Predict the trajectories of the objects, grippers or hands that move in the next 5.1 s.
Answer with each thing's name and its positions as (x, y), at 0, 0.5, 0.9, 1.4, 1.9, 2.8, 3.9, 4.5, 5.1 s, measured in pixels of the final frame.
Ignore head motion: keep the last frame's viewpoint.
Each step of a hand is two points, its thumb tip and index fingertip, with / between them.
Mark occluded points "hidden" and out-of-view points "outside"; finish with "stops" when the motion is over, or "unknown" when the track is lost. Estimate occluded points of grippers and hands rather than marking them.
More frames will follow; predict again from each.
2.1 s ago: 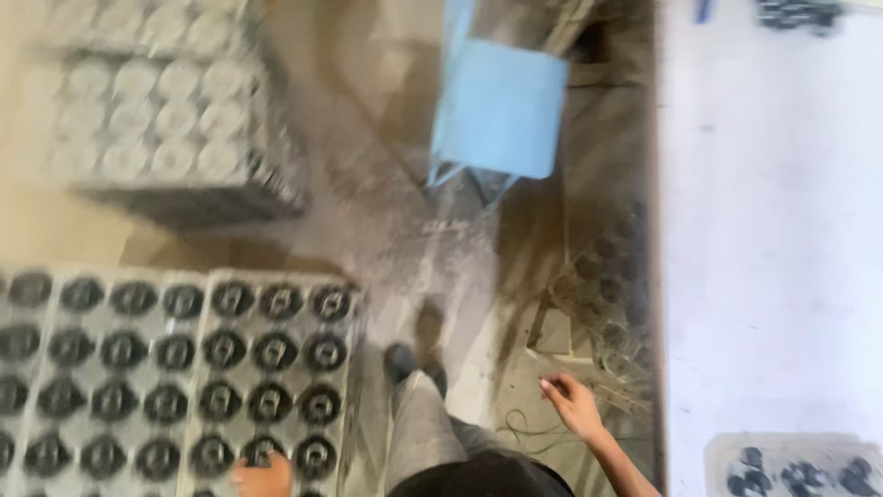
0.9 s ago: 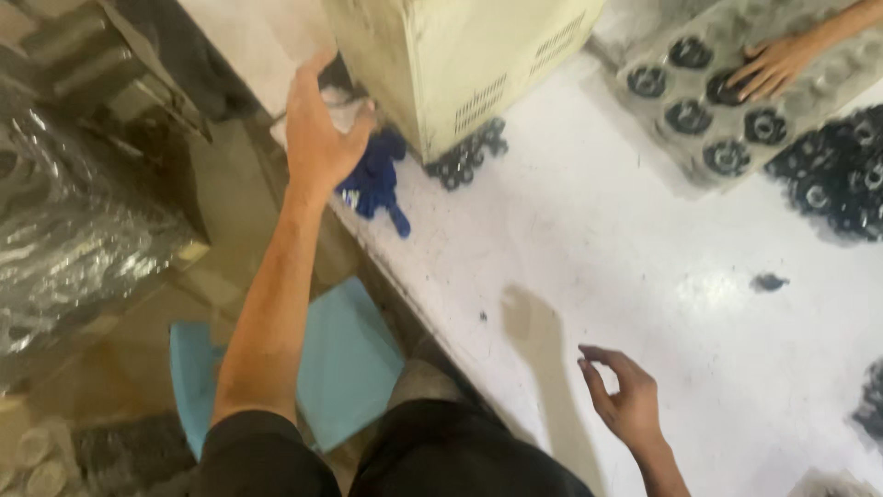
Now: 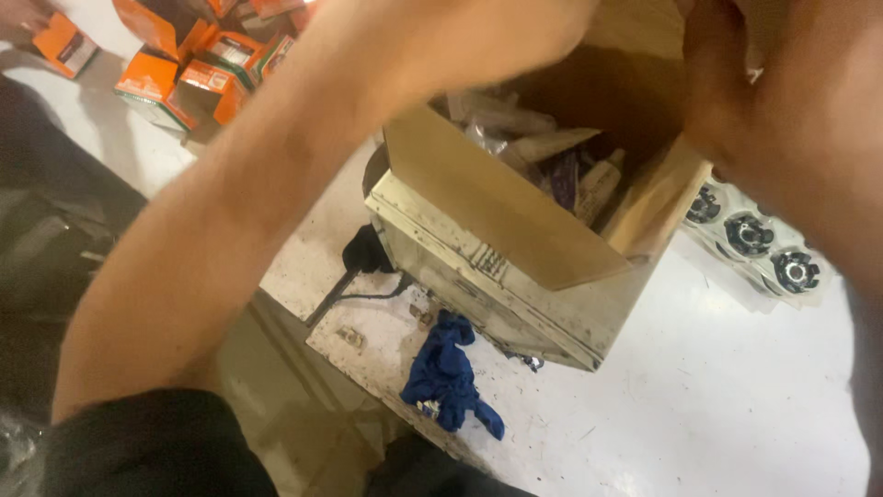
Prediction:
full white and blue adhesive tube: hidden hidden hidden (514, 102) (559, 52) (411, 152) (398, 316) stops
right hand: (663, 98)/(666, 47) (524, 121)/(504, 101) (517, 134)/(478, 109) (592, 114)/(585, 72) (625, 81)/(637, 25) (536, 185)/(555, 145) (661, 408)/(665, 396) (565, 437)/(568, 435) (450, 421)/(455, 414)

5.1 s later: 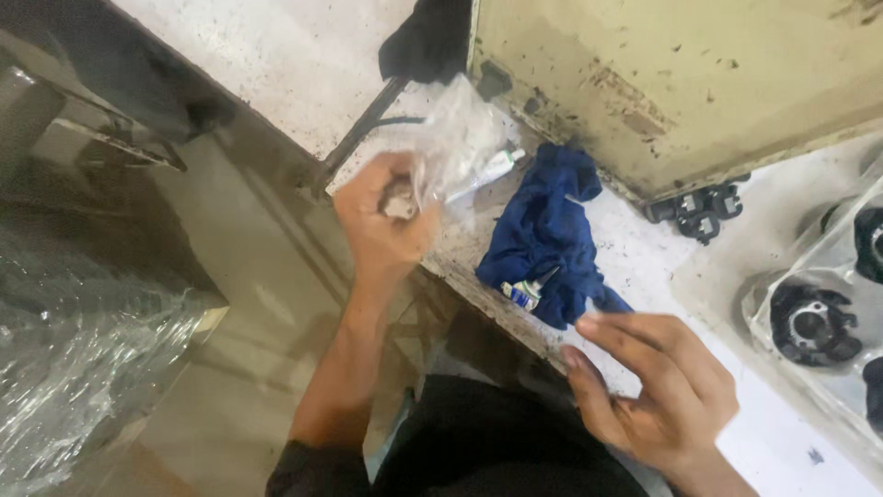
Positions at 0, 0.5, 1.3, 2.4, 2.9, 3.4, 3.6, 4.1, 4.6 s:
small clear plastic bag: (448, 145) (515, 286) (492, 278) hidden hidden hidden hidden hidden hidden
translucent pointed nozzle: hidden hidden hidden hidden (504, 266) (476, 237) (564, 287) hidden hidden
small blade with taped grip: (401, 189) (401, 189) (401, 189) (401, 189) (401, 189) (396, 192) (420, 245) (611, 393) (669, 412)
left hand: (435, 187)/(425, 164) (500, 268)/(495, 234) (469, 256)/(501, 235) outside unknown
right hand: (575, 337)/(595, 323) (538, 300)/(551, 286) (505, 325)/(510, 295) (535, 296)/(539, 279) (514, 276)/(518, 261) (485, 252)/(493, 230) (560, 294)/(569, 281) (641, 397)/(654, 373) (652, 417)/(674, 401)

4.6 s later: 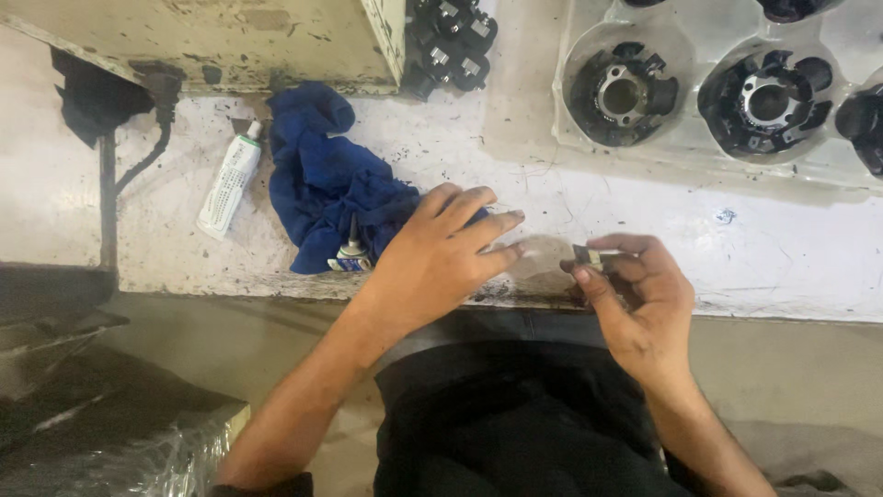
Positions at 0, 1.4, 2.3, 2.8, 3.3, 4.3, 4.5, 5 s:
translucent pointed nozzle: hidden (520, 291) (517, 285) (451, 301) (292, 298) (326, 286) (321, 289) (334, 294)
small blade with taped grip: (590, 258) (557, 297) (586, 286) (491, 236) (295, 142) stops
left hand: (487, 262)/(512, 250) (525, 300)/(522, 289) (522, 291)/(518, 282) (453, 314)/(438, 308) (305, 310)/(258, 325) (331, 293)/(296, 283) (315, 292)/(292, 279) (329, 298)/(340, 272)
right hand: (582, 272)/(594, 243) (580, 301)/(568, 288) (585, 284)/(594, 266) (493, 242)/(489, 213) (324, 271)/(312, 257) (372, 271)/(345, 277) (372, 293)/(341, 304) (368, 295)/(337, 310)

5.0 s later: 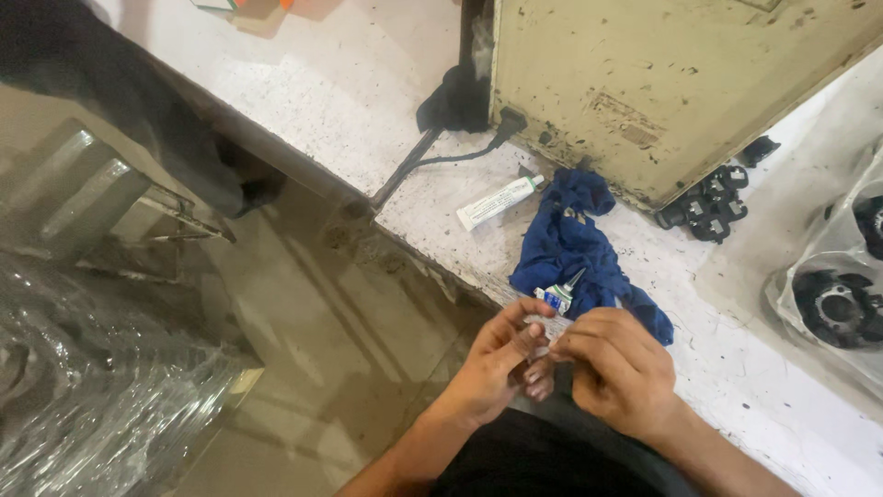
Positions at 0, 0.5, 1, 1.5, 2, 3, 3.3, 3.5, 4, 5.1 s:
full white and blue adhesive tube: (497, 203) (497, 203) (497, 203) (497, 203) (497, 203) (644, 425) (640, 465) (592, 468) (563, 430) (611, 452)
translucent pointed nozzle: (546, 329) (534, 333) (521, 338) (509, 342) (448, 231) hidden hidden hidden hidden (537, 369)
small white tube cap: (538, 179) (538, 179) (538, 179) (538, 179) (538, 179) (632, 364) hidden hidden hidden hidden
left hand: (537, 330)/(547, 317) (510, 339)/(524, 331) (512, 328)/(520, 328) (498, 324)/(509, 314) (466, 216)/(457, 219) (620, 391)/(614, 384) (588, 438)/(600, 430) (552, 444)/(559, 435) (460, 355)/(461, 363) (538, 374)/(546, 360)
right hand: (574, 345)/(563, 340) (551, 348)/(535, 325) (541, 359)/(535, 350) (545, 350)/(545, 335) (492, 392)/(496, 347) (650, 385)/(624, 385) (627, 402)/(600, 450) (586, 423)/(563, 461) (548, 441)/(559, 416) (572, 443)/(615, 410)

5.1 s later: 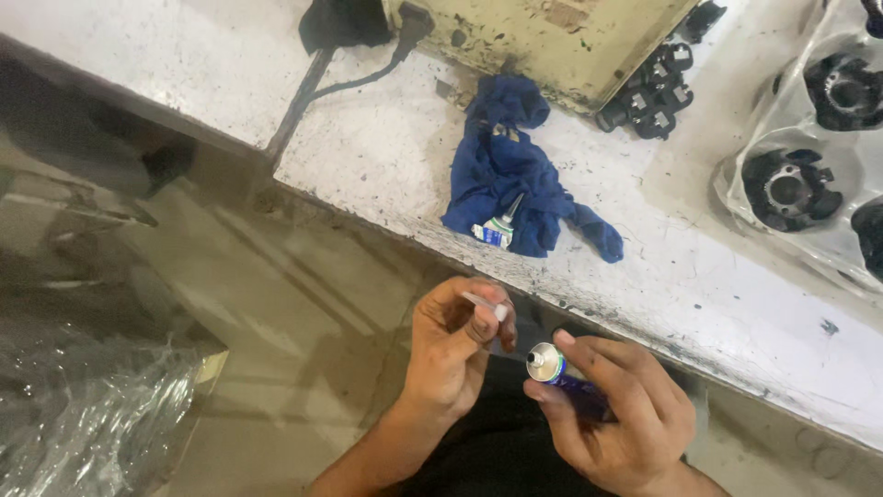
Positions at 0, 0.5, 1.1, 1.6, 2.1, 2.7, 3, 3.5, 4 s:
full white and blue adhesive tube: (568, 380) (594, 366) (571, 348) (581, 391) (542, 375) (440, 126) stops
translucent pointed nozzle: (484, 305) (523, 324) (535, 311) (524, 328) (485, 319) hidden hidden hidden hidden
rolled-up adhesive tube with dark nozzle: (495, 231) (495, 231) (495, 231) (495, 231) (495, 231) (492, 234) (639, 275) (803, 347) (795, 361)
black stator core: (788, 189) (788, 189) (788, 189) (788, 189) (788, 189) (788, 189) (788, 189) (788, 189) (761, 237)
left hand: (485, 312)/(494, 293) (535, 337)/(530, 307) (561, 344)/(546, 260) (537, 316)/(533, 270) (502, 327)/(475, 283) (389, 160)/(350, 131) (537, 203)/(522, 173) (752, 238)/(738, 196) (749, 288)/(723, 237)
right hand: (530, 375)/(569, 334) (550, 364)/(588, 328) (553, 346)/(547, 332) (571, 326)/(519, 352) (516, 316)/(497, 348) (475, 242)/(510, 233) (619, 289)/(640, 260) (788, 364)/(827, 362) (788, 378)/(814, 371)

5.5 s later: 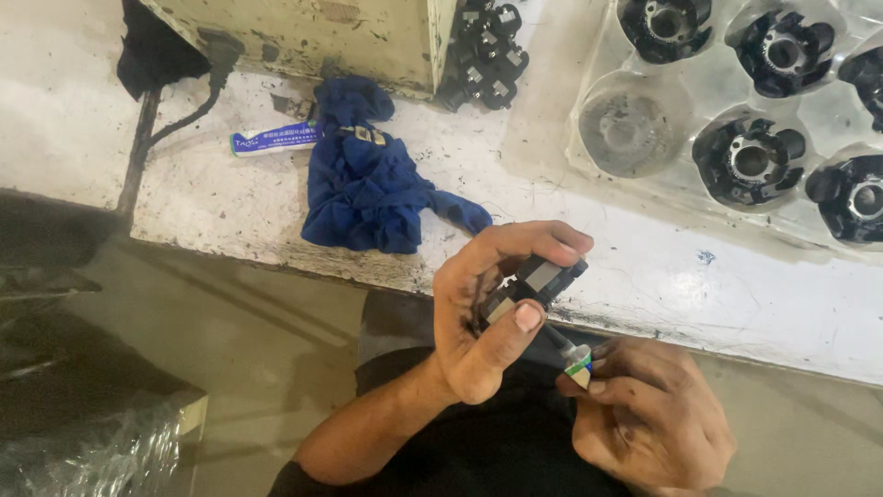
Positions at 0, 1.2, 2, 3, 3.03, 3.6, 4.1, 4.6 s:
rolled-up adhesive tube with dark nozzle: (577, 363) (604, 371) (585, 371) (667, 352) (668, 352) (660, 328) (639, 330) (609, 379)
black stator core: (531, 287) (512, 282) (521, 294) (617, 99) (628, 99) (626, 127) stops
black stator core: (665, 22) (665, 22) (665, 22) (665, 22) (665, 22) (665, 22) (567, 201) (583, 279)
left hand: (532, 306)/(556, 261) (462, 252)/(518, 230) (478, 261)/(536, 250) (610, 48)/(616, 54) (625, 54)/(629, 56) (689, 54)/(659, 8) (521, 231)/(555, 139) (556, 306)/(593, 270)
right hand: (587, 374)/(607, 377) (591, 382)/(640, 384) (580, 369)/(613, 380) (676, 375)/(688, 356) (677, 374)/(688, 356) (660, 345)/(692, 344) (637, 351)/(674, 355) (607, 393)/(643, 411)

